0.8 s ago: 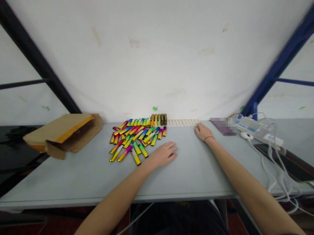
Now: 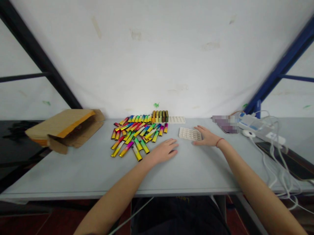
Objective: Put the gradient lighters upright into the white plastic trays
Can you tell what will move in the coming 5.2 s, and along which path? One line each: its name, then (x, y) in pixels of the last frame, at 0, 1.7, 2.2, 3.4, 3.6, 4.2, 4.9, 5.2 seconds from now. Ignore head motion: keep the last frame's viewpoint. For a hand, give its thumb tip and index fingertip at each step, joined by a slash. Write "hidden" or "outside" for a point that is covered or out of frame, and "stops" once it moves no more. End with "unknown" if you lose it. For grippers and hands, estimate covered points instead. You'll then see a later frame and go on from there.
white plastic tray: (189, 134) (187, 140) (188, 140) (184, 142) (182, 142) (179, 144) (181, 144) (182, 144)
silver-gold gradient lighter: hidden (160, 130) (158, 134) (158, 134) (159, 134) (176, 131) (186, 132) (187, 133)
left hand: (177, 152)/(178, 146) (164, 127)/(162, 133) (164, 130)/(159, 139) (162, 131)/(157, 141) (163, 130)/(160, 137) (178, 132)/(175, 129) (187, 133)/(188, 127) (187, 134)/(189, 129)
right hand: (194, 143)/(192, 130) (192, 148)/(190, 137) (191, 149)/(190, 137) (187, 150)/(186, 138) (187, 151)/(185, 138) (186, 154)/(185, 139) stops

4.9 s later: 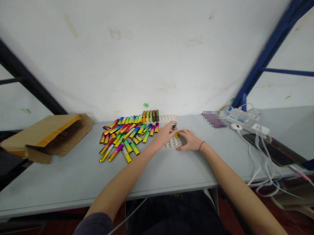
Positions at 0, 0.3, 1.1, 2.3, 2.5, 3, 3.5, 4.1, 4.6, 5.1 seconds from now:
magenta-gold gradient lighter: (157, 127) (157, 127) (157, 127) (160, 130) (160, 130) (158, 135) (156, 135) (155, 134) stops
left hand: (177, 132)/(178, 126) (177, 132)/(178, 127) (158, 122)/(155, 124) (164, 130)/(162, 131) (164, 130)/(162, 128) (156, 124)/(160, 134) (155, 127)/(158, 135) (148, 123)/(157, 136) (150, 126)/(154, 136) (148, 124)/(154, 135)

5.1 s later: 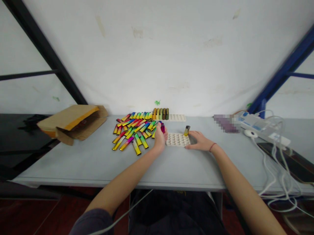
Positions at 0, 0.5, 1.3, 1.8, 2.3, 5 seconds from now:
magenta-gold gradient lighter: (163, 129) (163, 129) (182, 129) (187, 133) stops
left hand: (159, 120)/(164, 131) (159, 120)/(165, 132) (186, 130)/(186, 130) (189, 134)/(188, 134) (189, 135)/(185, 132) unknown

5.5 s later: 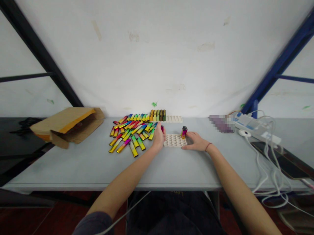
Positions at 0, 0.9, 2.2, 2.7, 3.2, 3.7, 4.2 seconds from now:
magenta-gold gradient lighter: (162, 129) (176, 132) (184, 135) stops
green-gold gradient lighter: (152, 135) (152, 135) hidden (157, 131) (159, 125) (159, 127) (157, 125)
left hand: (159, 121)/(162, 132) (179, 131)/(178, 131) (161, 128)/(160, 127) (158, 132)/(156, 132) (164, 123)/(163, 127) (162, 126)/(162, 128) (159, 124)/(160, 127)

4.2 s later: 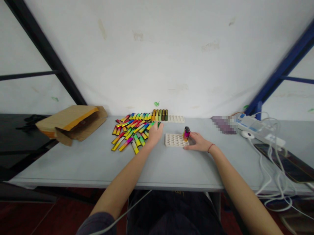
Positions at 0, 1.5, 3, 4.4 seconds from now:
green-gold gradient lighter: (159, 125) (162, 125) (188, 137) (188, 137)
green-gold gradient lighter: hidden (151, 126) (151, 126) (159, 121)
left hand: (161, 124)/(162, 126) (166, 123)/(164, 121) (187, 137)/(189, 132) (157, 120)/(159, 120)

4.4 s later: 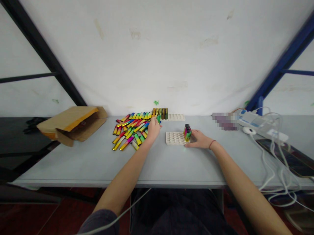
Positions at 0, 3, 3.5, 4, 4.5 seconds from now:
green-gold gradient lighter: (159, 119) (164, 123) (186, 134) (187, 137) (188, 138)
left hand: (157, 118)/(159, 118) (168, 121)/(167, 120) (188, 135)/(188, 133) (190, 138)/(188, 132) (192, 139)/(189, 134)

